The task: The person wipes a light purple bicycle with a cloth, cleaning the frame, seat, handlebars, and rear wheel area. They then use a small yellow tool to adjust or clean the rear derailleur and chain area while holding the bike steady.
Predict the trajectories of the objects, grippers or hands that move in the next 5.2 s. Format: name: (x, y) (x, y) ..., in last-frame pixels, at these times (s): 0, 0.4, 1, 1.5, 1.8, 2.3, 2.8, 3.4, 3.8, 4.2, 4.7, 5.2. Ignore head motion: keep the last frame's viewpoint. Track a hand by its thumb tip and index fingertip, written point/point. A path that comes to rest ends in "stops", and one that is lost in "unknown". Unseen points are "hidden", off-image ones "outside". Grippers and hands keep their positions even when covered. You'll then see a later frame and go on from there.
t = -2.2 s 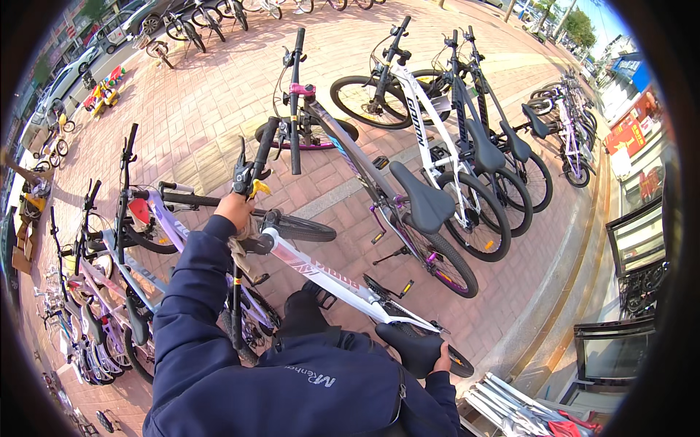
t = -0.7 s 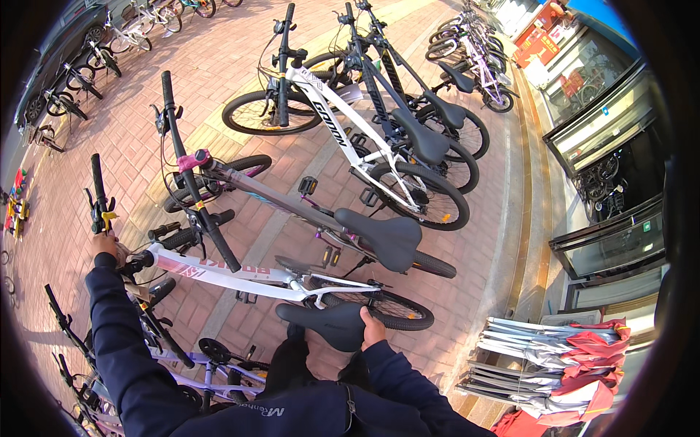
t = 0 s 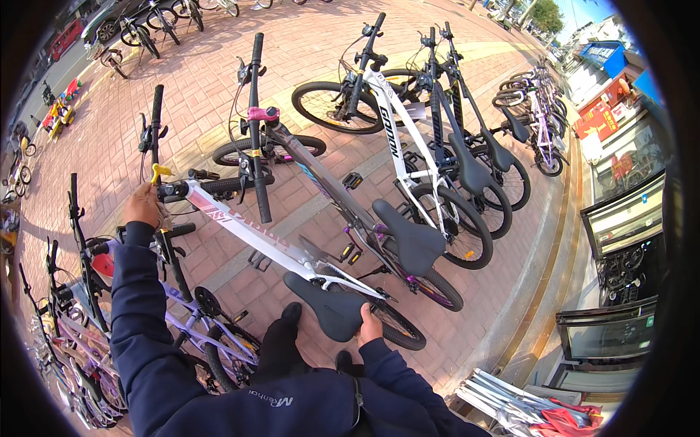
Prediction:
white bicycle with pink lettering: (279, 253) (269, 263) (245, 272) (267, 264) (275, 255) (282, 252) (282, 249) (295, 252) (295, 252) (295, 252) (295, 252) (279, 249)
gray bicycle with magenta rims: (339, 197) (339, 197) (339, 197) (339, 197) (339, 197) (339, 197) (339, 197) (341, 198) (348, 194) (370, 191) stops
beige cloth: (160, 221) (276, 391) (232, 373) hidden hidden hidden hidden (260, 235) (303, 221) (294, 215) (274, 211) (149, 182)
small yellow T-handle tool: (160, 173) (262, 356) (206, 347) (192, 266) (198, 247) (202, 253) (211, 262) (264, 196) (320, 190) (309, 188) (293, 188) (141, 141)
left hand: (156, 188)/(157, 190) (262, 369)/(264, 365) (212, 359)/(211, 356) (190, 278)/(188, 272) (197, 262)/(197, 258) (199, 267)/(199, 264) (210, 274)/(207, 273) (260, 209)/(262, 213) (313, 200)/(314, 202) (301, 196)/(300, 197) (282, 193)/(283, 192) (142, 154)/(140, 159)
right hand: (366, 304)/(357, 304) (364, 316)/(364, 314) (320, 289)/(321, 291) (376, 276)/(375, 281) (389, 263)/(385, 272) (387, 269)/(391, 275) (363, 291)/(363, 294) (438, 238)/(439, 262) (443, 248)/(440, 268) (459, 249)/(449, 270) (468, 248)/(463, 269) (369, 314)/(362, 321)

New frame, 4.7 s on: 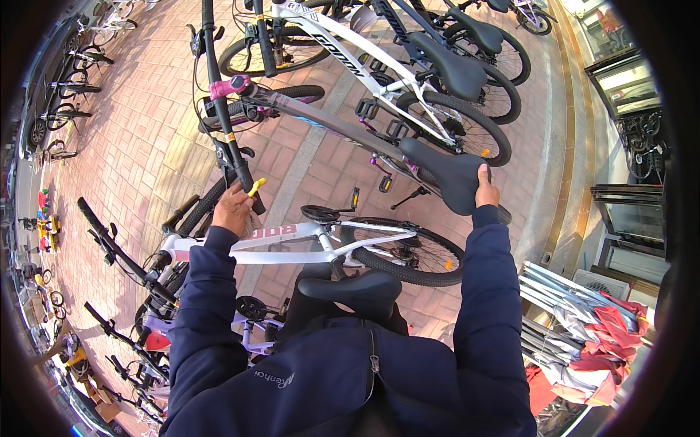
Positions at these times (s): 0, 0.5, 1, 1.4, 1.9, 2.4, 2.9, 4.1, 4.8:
white bicycle with pink lettering: (295, 246) (279, 248) (273, 247) (282, 224) (303, 215) (306, 209) stops
light purple bicycle: (246, 333) (246, 333) (246, 333) (246, 333) (246, 333) (246, 333) (246, 333) (225, 332) (258, 335)
beige cloth: (252, 222) (137, 261) (149, 273) (147, 205) (159, 199) (323, 342) (383, 362) (269, 358) (321, 376)
small yellow T-handle tool: (257, 187) (108, 236) (138, 237) (139, 161) (144, 161) (294, 312) (351, 346) (246, 390) (191, 346)
left hand: (249, 200)/(251, 197) (115, 247)/(118, 248) (134, 251)/(141, 252) (132, 176)/(139, 179) (141, 176)/(149, 179) (297, 330)/(305, 325) (362, 358)/(365, 355) (253, 402)/(254, 398) (206, 363)/(203, 365)
right hand: (482, 164)/(483, 184) (395, 272)/(393, 278) (401, 263)/(395, 268) (417, 243)/(411, 248) (413, 247)/(407, 253) (419, 251)/(421, 243) (390, 369)/(377, 354) (268, 362)/(261, 352) (322, 380)/(318, 374)

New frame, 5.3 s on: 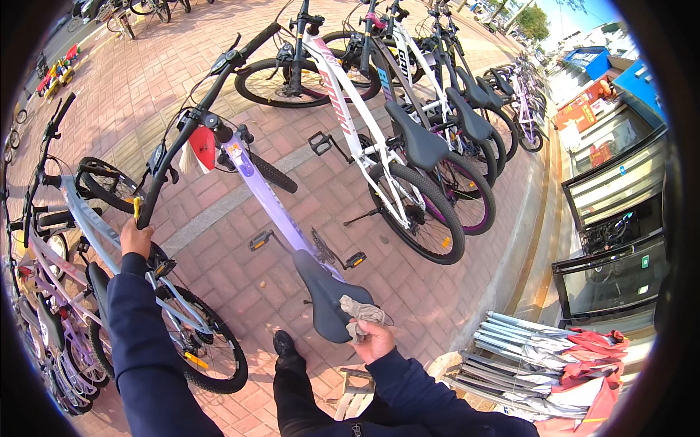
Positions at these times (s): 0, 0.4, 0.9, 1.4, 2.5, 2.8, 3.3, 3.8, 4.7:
light purple bicycle: (284, 224) (375, 278) (411, 290) (399, 284) (413, 265) (421, 284) (413, 270) stops
beige cloth: (363, 315) (477, 321) (494, 313) (522, 318) (463, 286) (514, 297) (469, 301) (449, 310) (451, 316)
small yellow T-handle tool: (137, 208) (178, 319) (230, 387) (349, 337) hidden hidden hidden hidden hidden
left hand: (150, 225)/(140, 226) (204, 342)/(195, 338) (280, 380)/(269, 372) (395, 345)/(393, 343) (428, 293)/(430, 285) stops
right hand: (362, 322)/(358, 312) (480, 324)/(476, 319) (495, 315)/(492, 312) (521, 324)/(518, 317) (462, 293)/(474, 281) (512, 303)/(514, 301) (463, 301)/(472, 294) (447, 310)/(459, 303) (445, 324)/(451, 315)

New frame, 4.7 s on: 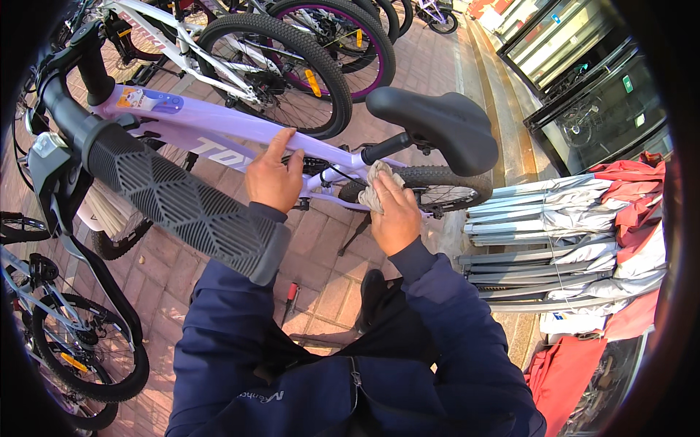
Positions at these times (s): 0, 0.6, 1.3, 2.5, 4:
light purple bicycle: (279, 147) (282, 149) (281, 146) (290, 146) (313, 163)
beige cloth: (378, 182) (361, 151) (331, 162) (200, 121) (372, 176)
left hand: (299, 153)/(292, 130) (298, 152)/(292, 130) (296, 155)/(294, 135) (219, 149)/(244, 134) (336, 156)/(338, 144)
right hand: (378, 203)/(374, 178) (355, 175)/(356, 148) (331, 182)/(345, 147) (214, 143)/(202, 106) (367, 183)/(368, 169)

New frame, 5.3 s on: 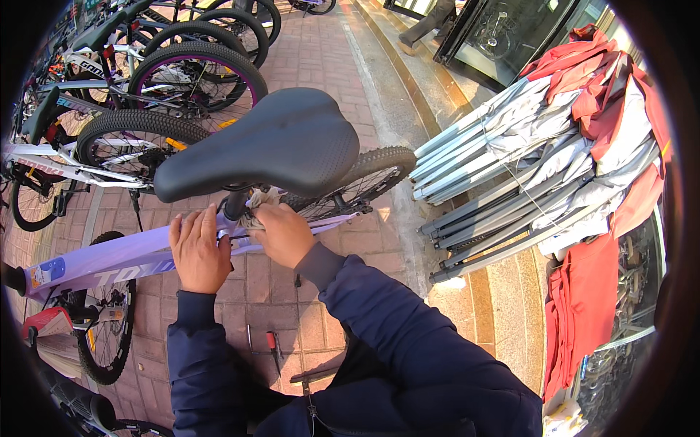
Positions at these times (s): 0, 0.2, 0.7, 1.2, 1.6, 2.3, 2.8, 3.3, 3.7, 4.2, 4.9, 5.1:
light purple bicycle: (197, 235) (201, 234) (200, 239) (205, 235) (202, 238) (196, 242) (193, 238) (194, 233) (195, 234) (181, 237) stops
beige cloth: (260, 204) (263, 204) (257, 202) (265, 218) (308, 213) (356, 190) (315, 222) (347, 190) (363, 182) (281, 262) (156, 297) (173, 293)
left hand: (221, 238)/(212, 205) (224, 239)/(213, 205) (224, 239)/(211, 205) (221, 238)/(212, 205) (225, 235)/(216, 202) (205, 234)/(205, 222) (176, 241)/(177, 234) (173, 239)/(174, 233) (175, 237)/(176, 230) (266, 261)/(254, 243) (147, 292)/(143, 293) (173, 295)/(171, 295)
right hand: (257, 235)/(257, 213) (255, 232)/(260, 215) (252, 214)/(254, 201) (281, 236)/(278, 230) (314, 216)/(322, 210) (352, 189)/(358, 191) (321, 222)/(323, 220) (343, 184)/(344, 179) (388, 163)/(383, 162) (280, 248)/(281, 249) (290, 274)/(293, 264) (284, 281)/(286, 268)

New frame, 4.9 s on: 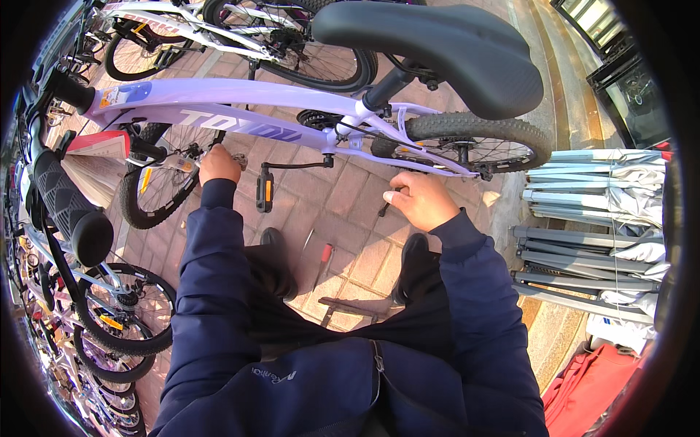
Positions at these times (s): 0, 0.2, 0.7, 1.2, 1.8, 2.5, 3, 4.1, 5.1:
beige cloth: (236, 163) (255, 166) (334, 166) (392, 151) (371, 174) (382, 196) (383, 217) (370, 198) (370, 194)
left hand: (230, 156)/(224, 155) (255, 168)/(253, 167) (323, 171)/(325, 160) (341, 153)/(343, 155) (352, 179)/(368, 189) (356, 180)/(366, 190) (355, 181)/(363, 192) (331, 183)/(328, 187) (339, 171)/(364, 179)
right hand: (390, 196)/(397, 188) (382, 200)/(388, 188) (372, 187)/(378, 165) (390, 164)/(398, 139) (377, 192)/(386, 180) (378, 197)/(382, 189) (381, 191)/(386, 188) (367, 186)/(372, 174) (360, 212)/(360, 204)

